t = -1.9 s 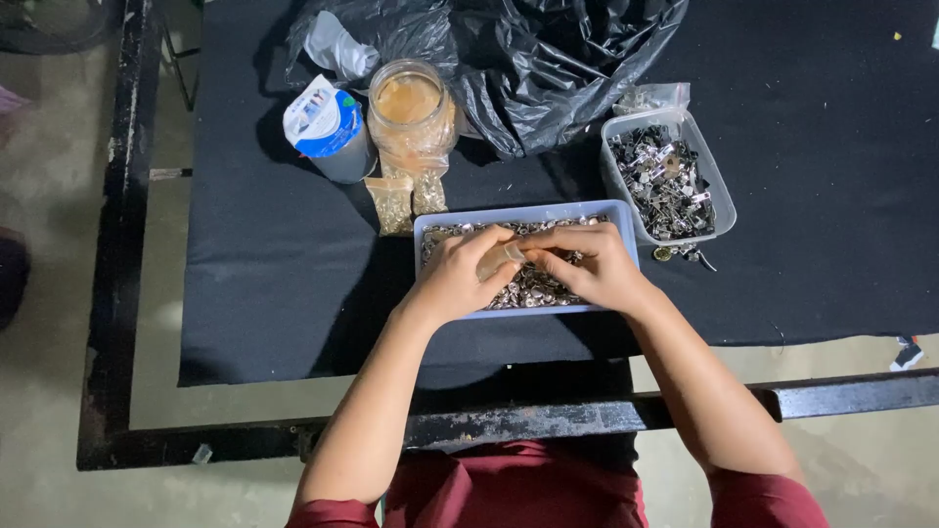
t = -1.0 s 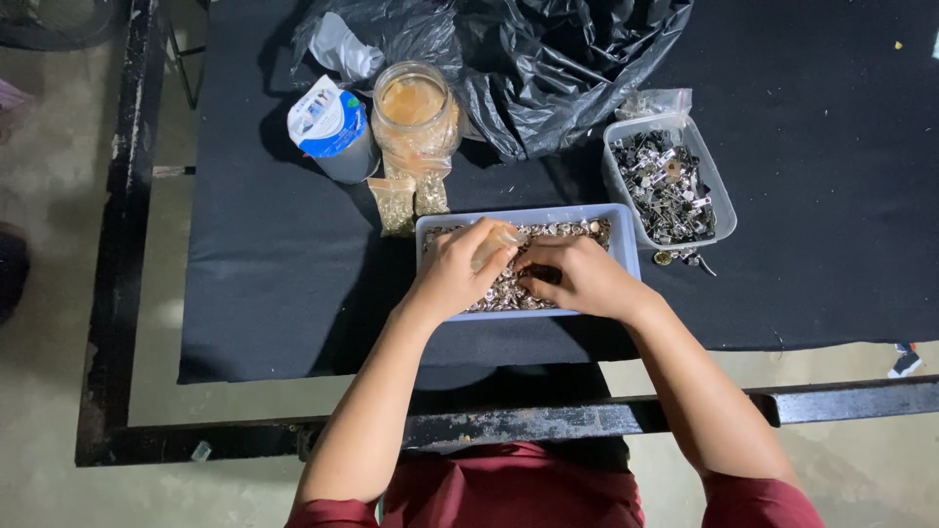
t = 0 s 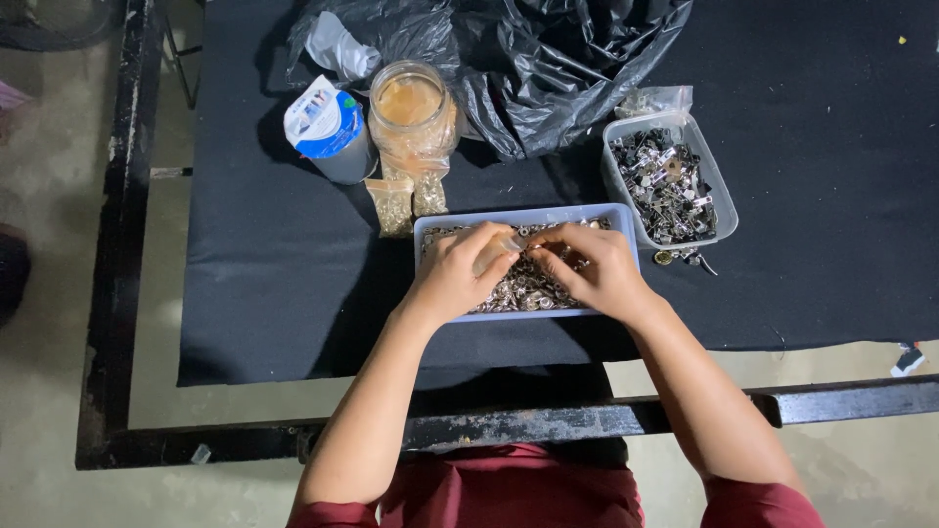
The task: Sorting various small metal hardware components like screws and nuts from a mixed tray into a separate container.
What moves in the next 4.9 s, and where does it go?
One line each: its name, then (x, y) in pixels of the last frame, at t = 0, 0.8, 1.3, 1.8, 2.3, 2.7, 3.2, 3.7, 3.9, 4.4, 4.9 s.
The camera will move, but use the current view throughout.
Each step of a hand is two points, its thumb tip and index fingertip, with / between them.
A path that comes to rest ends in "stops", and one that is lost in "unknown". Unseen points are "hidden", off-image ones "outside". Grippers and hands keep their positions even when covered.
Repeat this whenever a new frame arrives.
small clear plastic zip bag: (497, 249) (502, 256) (487, 236) (493, 239) (495, 243) (497, 243) (495, 241) (469, 223) stops
left hand: (510, 253)/(513, 236) (518, 262)/(521, 243) (505, 239)/(501, 223) (505, 245)/(504, 232) (510, 249)/(510, 230) (510, 252)/(511, 229) (508, 251)/(508, 227) (483, 220)/(482, 208) (486, 221)/(481, 212) (487, 223)/(482, 216) (489, 222)/(483, 219)
right hand: (531, 250)/(527, 243) (527, 255)/(526, 243) (514, 291)/(510, 263) (528, 264)/(528, 249) (528, 255)/(527, 247) (534, 250)/(532, 246) (539, 244)/(524, 236) (513, 298)/(510, 289) (507, 305)/(502, 281) (529, 279)/(519, 263) (531, 259)/(523, 258)

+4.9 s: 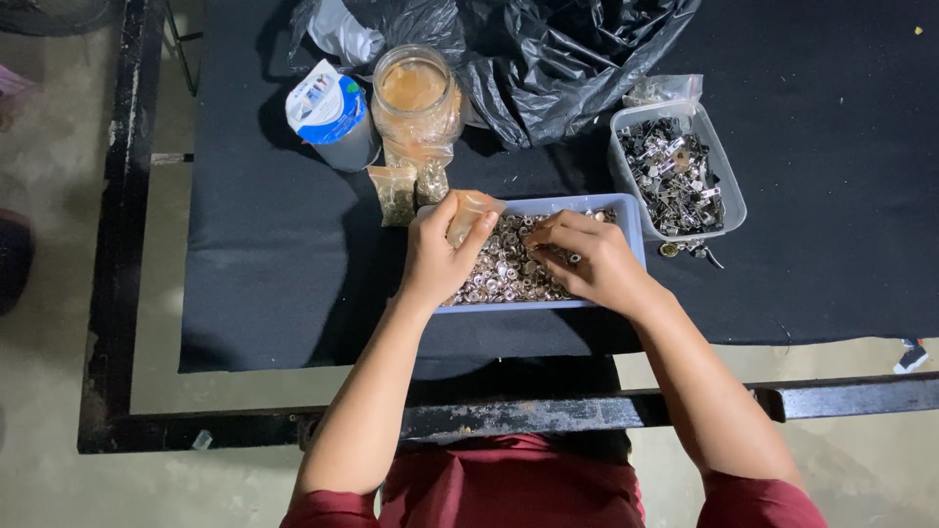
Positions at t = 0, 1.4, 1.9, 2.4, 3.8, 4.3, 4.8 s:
small clear plastic zip bag: (469, 216) (473, 225) (508, 264) (513, 268) (521, 280) stops
left hand: (492, 211)/(486, 209) (492, 229)/(497, 228) (530, 265)/(525, 254) (535, 269)/(534, 252) (544, 277)/(543, 261) stops
right hand: (534, 250)/(526, 248) (529, 251)/(529, 243) (530, 260)/(536, 243) (529, 269)/(534, 254) (537, 273)/(547, 258) (536, 273)/(543, 251) (539, 270)/(545, 248)

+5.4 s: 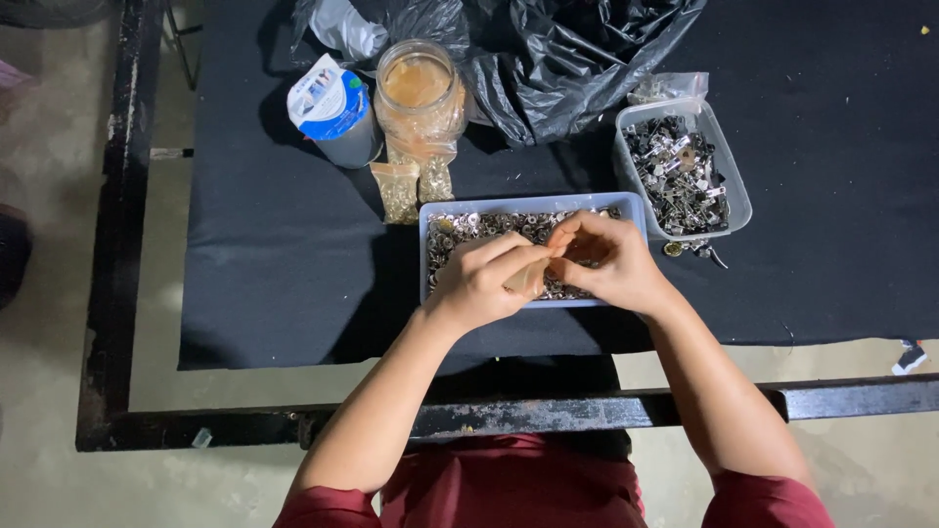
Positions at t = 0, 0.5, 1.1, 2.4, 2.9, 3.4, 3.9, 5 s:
small clear plastic zip bag: (528, 274) (524, 277) (524, 276) (530, 249) (511, 234) (500, 231) stops
left hand: (544, 272)/(553, 258) (549, 278)/(550, 254) (549, 279)/(547, 257) (543, 266)/(540, 224) (520, 242)/(532, 222) (499, 237)/(516, 219) (501, 240)/(520, 222) (503, 243)/(518, 224)
right hand: (549, 267)/(549, 245) (546, 265)/(544, 241) (548, 270)/(544, 242) (548, 243)/(560, 211) (569, 230)/(559, 201) (526, 276)/(523, 242) (536, 262)/(530, 253) (540, 259)/(540, 237)

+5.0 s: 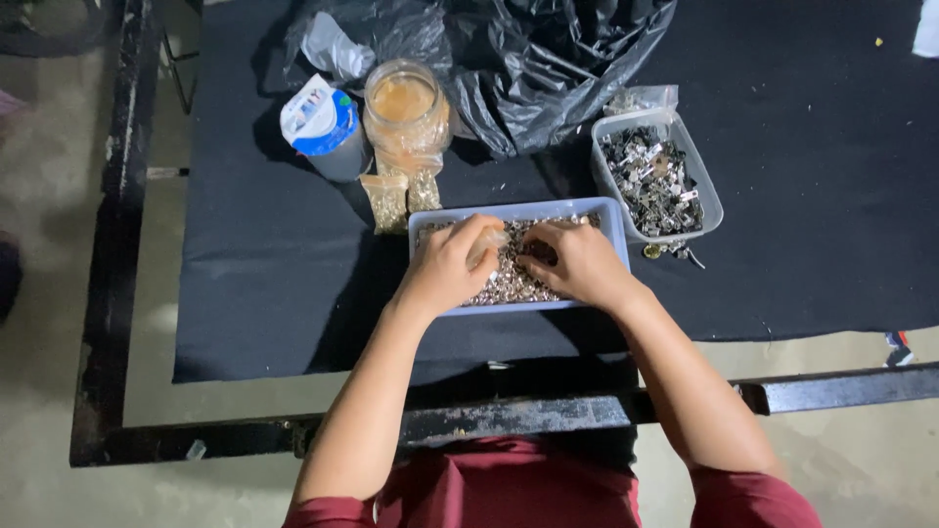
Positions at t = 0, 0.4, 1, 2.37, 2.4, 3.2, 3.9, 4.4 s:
left hand: (488, 248)/(502, 230) (492, 247)/(505, 228) (493, 252)/(505, 232) (490, 252)/(503, 232) (489, 252)/(503, 233) (491, 249)/(506, 232) (512, 259)/(511, 229) (503, 243)/(505, 223)
right hand: (525, 263)/(524, 243) (526, 253)/(521, 243) (509, 279)/(501, 260) (516, 260)/(516, 247) (517, 260)/(516, 249) (520, 252)/(519, 242) (517, 253)/(519, 231) (533, 232)/(535, 214)

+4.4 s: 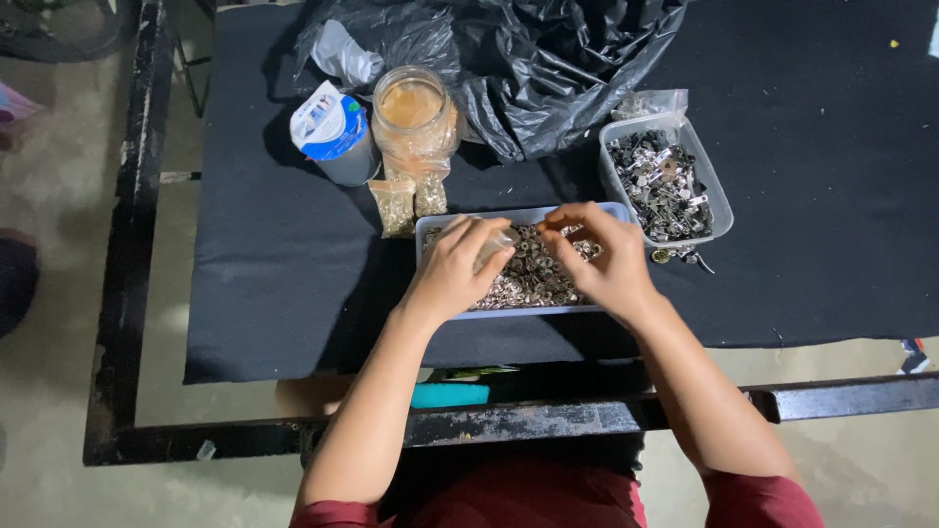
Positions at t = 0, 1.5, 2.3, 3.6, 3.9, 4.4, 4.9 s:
right hand: (540, 237)/(542, 219) (522, 262)/(539, 261) (538, 251)/(529, 245) (532, 267)/(538, 254) (531, 259)/(527, 251) (532, 268)/(536, 245) (529, 276)/(524, 255)

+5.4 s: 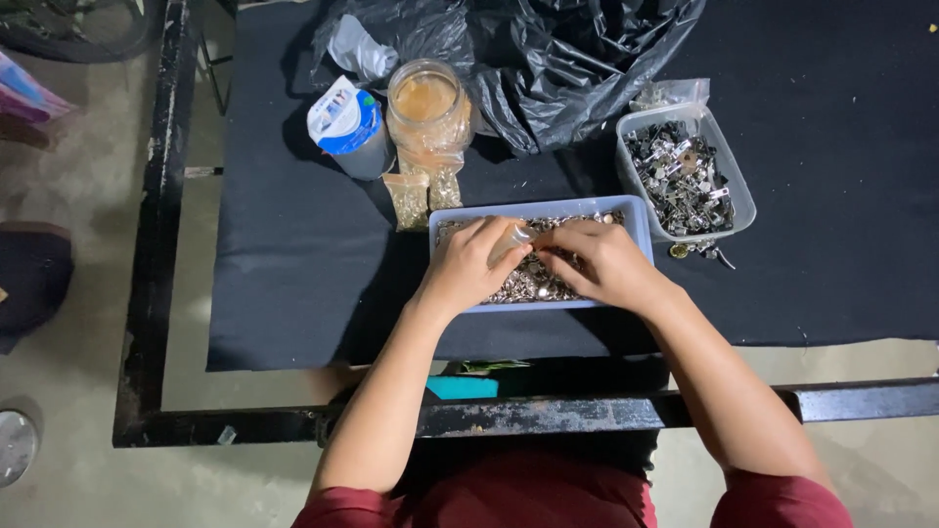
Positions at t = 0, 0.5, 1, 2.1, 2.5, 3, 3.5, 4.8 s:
small clear plastic zip bag: (511, 241) (513, 245) (512, 244) (513, 243) (512, 244) (518, 251) (521, 238) (610, 237)
left hand: (527, 246)/(525, 226) (528, 252)/(525, 228) (524, 252)/(525, 228) (526, 249)/(525, 226) (526, 252)/(525, 228) (532, 258)/(529, 234) (530, 247)/(525, 234) (615, 275)/(600, 243)
right hand: (541, 258)/(537, 247) (546, 247)/(548, 243) (556, 236)/(556, 221) (547, 249)/(541, 243) (550, 241)/(541, 222) (546, 251)/(539, 245) (566, 244)/(553, 237) (611, 231)/(615, 250)

